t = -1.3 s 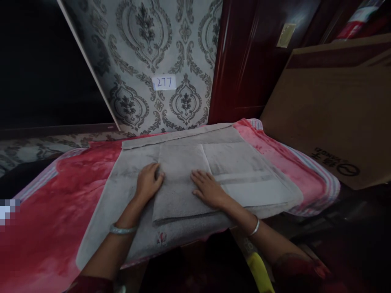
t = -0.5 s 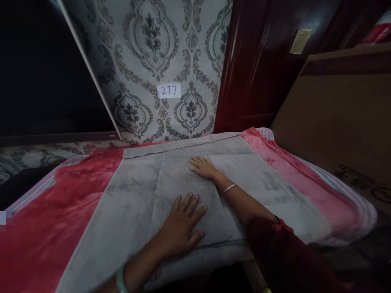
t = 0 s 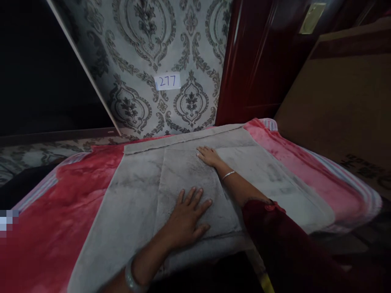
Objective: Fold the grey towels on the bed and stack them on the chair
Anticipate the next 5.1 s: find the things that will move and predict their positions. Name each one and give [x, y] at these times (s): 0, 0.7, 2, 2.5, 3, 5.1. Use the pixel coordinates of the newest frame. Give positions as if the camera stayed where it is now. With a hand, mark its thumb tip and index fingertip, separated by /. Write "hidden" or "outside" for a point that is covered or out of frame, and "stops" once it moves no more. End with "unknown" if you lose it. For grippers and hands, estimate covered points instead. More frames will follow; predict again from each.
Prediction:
small grey towel: [223, 189] [223, 189] [219, 187] [200, 198] [185, 210] [224, 218]
left hand: [206, 229]/[212, 203] [191, 210]/[195, 198] unknown
right hand: [197, 155]/[197, 149] [206, 178]/[202, 167] [283, 177]/[280, 169] [203, 170]/[193, 152] [182, 204]/[175, 193] [275, 218]/[250, 204]

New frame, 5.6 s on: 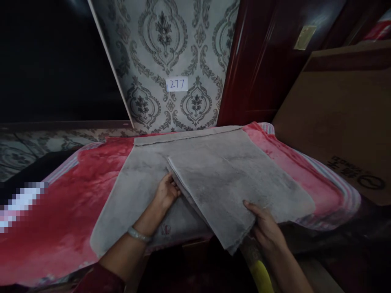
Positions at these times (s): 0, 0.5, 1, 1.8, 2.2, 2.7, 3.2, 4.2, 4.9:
small grey towel: [214, 197] [241, 209] [199, 173] [185, 182] stops
left hand: [173, 174]/[179, 175] [194, 173]/[196, 171] [147, 171]/[143, 151] [148, 185]/[141, 171] [159, 172]/[158, 158] [167, 179]/[165, 167] [167, 177]/[164, 165] [176, 201]/[176, 186] [161, 183]/[156, 171]
right hand: [244, 202]/[244, 197] [275, 219]/[274, 218] [239, 162]/[239, 161] [220, 182]/[220, 165] [187, 169]/[184, 158] [185, 171]/[187, 160] [208, 174]/[208, 163] [218, 193]/[218, 181] [159, 172]/[154, 163]

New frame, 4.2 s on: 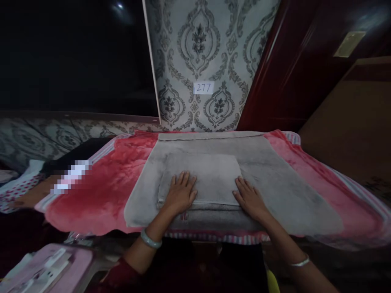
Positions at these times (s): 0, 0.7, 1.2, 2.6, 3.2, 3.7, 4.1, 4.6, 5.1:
small grey towel: [202, 179] [202, 179] [202, 179] [202, 179] [214, 155] [203, 178] [206, 177] stops
left hand: [195, 190]/[195, 177] [181, 173]/[178, 163] [182, 172]/[178, 162] [161, 202]/[173, 191] [161, 121]/[163, 117] unknown
right hand: [234, 191]/[234, 180] [180, 163]/[176, 155] [222, 166]/[223, 157] [251, 204]/[238, 190] [272, 122]/[271, 111] [232, 157]/[231, 152] [193, 163]/[192, 155] [233, 164]/[235, 157] [209, 188]/[213, 175]

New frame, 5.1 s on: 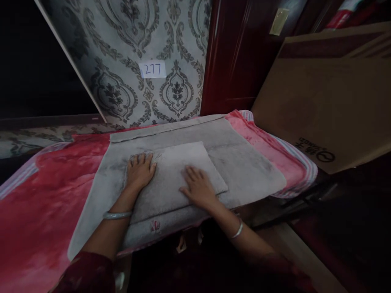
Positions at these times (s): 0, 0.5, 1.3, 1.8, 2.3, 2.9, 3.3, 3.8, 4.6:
left hand: [154, 164]/[150, 155] [150, 165]/[147, 157] [140, 179]/[138, 168] [145, 190]/[145, 177] [152, 196]/[148, 181] [137, 226]/[138, 207] [131, 223]/[135, 207] [140, 194]/[137, 180] [136, 191]/[135, 178]
right hand: [179, 189]/[181, 173] [188, 165]/[185, 153] [190, 153]/[193, 147] [148, 198]/[145, 183] [213, 184]/[213, 170] [136, 223]/[129, 203] [178, 186]/[175, 172] [145, 182]/[143, 168] [151, 163]/[152, 154]

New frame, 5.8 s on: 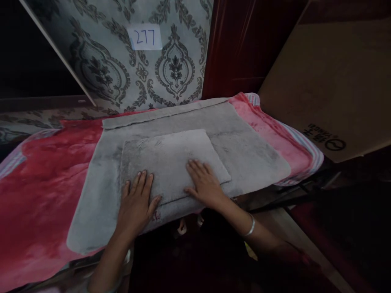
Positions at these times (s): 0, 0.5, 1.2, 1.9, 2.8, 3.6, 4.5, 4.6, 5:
small grey towel: [171, 164] [171, 164] [171, 170] [169, 166] [169, 164] [165, 158] [165, 170] stops
left hand: [158, 195]/[152, 175] [140, 195]/[130, 178] [124, 163]/[122, 159] [124, 141]/[120, 139] [131, 142]/[129, 133] [102, 163]/[97, 153] [156, 180]/[150, 162] stops
right hand: [182, 189]/[184, 167] [216, 184]/[216, 165] [206, 153]/[207, 141] [196, 134]/[201, 123] [194, 137]/[193, 128] [221, 149]/[218, 142] [162, 177]/[161, 156] [164, 178]/[164, 159] [202, 172]/[203, 157]

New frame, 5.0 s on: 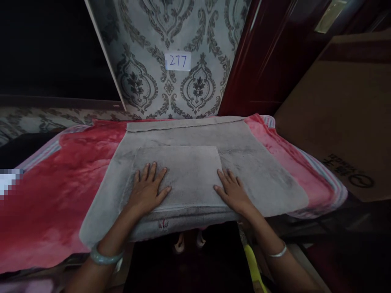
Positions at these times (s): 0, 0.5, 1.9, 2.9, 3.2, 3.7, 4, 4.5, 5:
left hand: [169, 188]/[166, 170] [168, 190]/[165, 171] [148, 199]/[142, 184] [161, 161]/[160, 150] [164, 163]/[162, 153] [163, 167]/[160, 155] [162, 195]/[161, 177] [162, 200]/[160, 182] [141, 220]/[147, 199]
right hand: [214, 186]/[216, 171] [171, 161]/[172, 149] [166, 170]/[167, 157] [183, 158]/[181, 147] [184, 161]/[186, 151] [211, 168]/[210, 157] [178, 199]/[172, 181] [216, 212]/[213, 190] [224, 210]/[222, 194]

